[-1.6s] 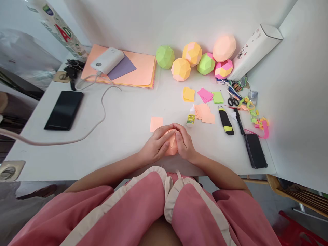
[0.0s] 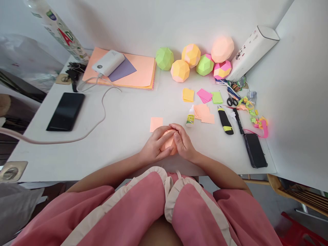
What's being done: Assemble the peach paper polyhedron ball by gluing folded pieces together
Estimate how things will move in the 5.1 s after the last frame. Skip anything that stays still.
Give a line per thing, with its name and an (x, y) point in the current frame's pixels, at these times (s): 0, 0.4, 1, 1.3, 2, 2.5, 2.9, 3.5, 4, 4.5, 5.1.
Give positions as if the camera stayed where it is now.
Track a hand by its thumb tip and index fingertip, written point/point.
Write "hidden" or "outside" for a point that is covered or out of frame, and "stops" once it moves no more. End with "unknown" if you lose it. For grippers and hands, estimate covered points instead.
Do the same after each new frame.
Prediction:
left hand: (172, 147)/(177, 132) (169, 144)/(174, 129) (169, 145)/(176, 131) (169, 144)/(176, 131) (170, 147)/(169, 127) (169, 152)/(167, 126) (169, 150)/(168, 127) (169, 148)/(169, 127) (163, 139)/(170, 127) (164, 137)/(171, 130) (164, 136)/(171, 133)
right hand: (176, 133)/(170, 125) (173, 139)/(168, 125) (173, 138)/(168, 124) (173, 138)/(168, 123) (173, 140)/(168, 124) (173, 145)/(166, 131) (173, 143)/(165, 131) (173, 141)/(166, 133) (173, 141)/(165, 133) (171, 143)/(166, 135) (171, 143)/(167, 136)

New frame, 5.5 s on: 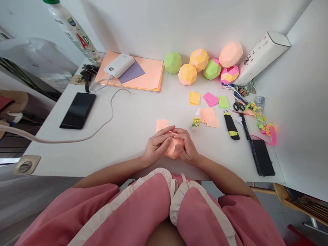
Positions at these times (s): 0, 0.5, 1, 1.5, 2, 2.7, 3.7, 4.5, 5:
peach paper polyhedron ball: (174, 147) (174, 147) (174, 146) (176, 144) (175, 134) (174, 137) (171, 140) (172, 143) (170, 132)
left hand: (170, 138)/(177, 136) (170, 138)/(177, 136) (169, 138)/(177, 134) (176, 162)/(176, 127) (170, 136)/(171, 122) (175, 146)/(170, 123) (172, 141)/(168, 127) (171, 140)/(169, 131) (174, 144)/(168, 123)
right hand: (177, 146)/(174, 138) (179, 145)/(174, 138) (179, 144)/(174, 136) (188, 134)/(181, 129) (183, 140)/(181, 124) (180, 146)/(179, 128) (181, 143)/(177, 130) (183, 137)/(178, 134) (183, 138)/(182, 130)

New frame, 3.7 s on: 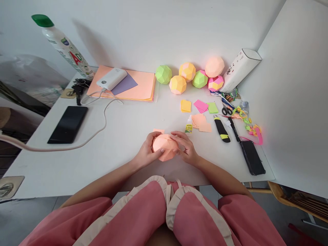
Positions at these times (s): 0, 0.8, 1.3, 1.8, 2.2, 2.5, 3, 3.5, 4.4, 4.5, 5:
peach paper polyhedron ball: (165, 147) (166, 150) (164, 140) (165, 140) (164, 147) (163, 150) (163, 145) (164, 137) (160, 133) (156, 130) (146, 129)
small peach paper square: (158, 132) (158, 132) (158, 132) (158, 132) (158, 132) (158, 132) (158, 132) (160, 142) (162, 153) (162, 151) (166, 140)
left hand: (165, 148)/(161, 134) (165, 148)/(163, 139) (168, 151)/(161, 130) (169, 150)/(165, 134) (165, 155)/(165, 134) (156, 148)/(164, 136) (153, 146)/(159, 134) (162, 149)/(159, 126) (147, 124)/(166, 130) (144, 121)/(163, 126) (133, 119)/(153, 120)
right hand: (174, 150)/(170, 137) (176, 143)/(171, 141) (176, 144)/(174, 136) (174, 145)/(172, 139) (177, 148)/(173, 143) (183, 143)/(177, 140) (182, 143)/(175, 133) (176, 144)/(172, 130) (177, 142)/(172, 134) (176, 145)/(171, 142) (170, 155)/(167, 144)

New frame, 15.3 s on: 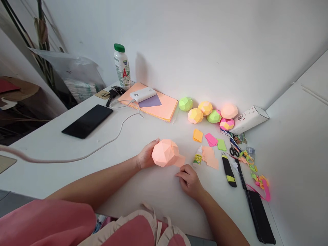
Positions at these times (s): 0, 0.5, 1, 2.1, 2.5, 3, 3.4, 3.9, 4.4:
peach paper polyhedron ball: (165, 153) (165, 153) (166, 155) (174, 164) (173, 164) (175, 167) (173, 165) stops
small glue bottle with yellow label: (198, 156) (198, 156) (198, 156) (198, 156) (198, 156) (198, 156) (198, 158) (202, 154) (209, 154)
left hand: (160, 138)/(173, 147) (160, 138)/(172, 148) (161, 140)/(171, 149) (168, 163)/(171, 152) (171, 177)/(173, 152) (172, 179)/(179, 156) (172, 177)/(176, 154) stops
right hand: (183, 175)/(175, 177) (183, 176)/(175, 177) (182, 175)/(175, 177) (185, 174)/(180, 175) (180, 177)/(177, 176) (181, 176)/(185, 178) (194, 165)/(197, 163) (202, 157)/(204, 154) (217, 157)/(218, 146)

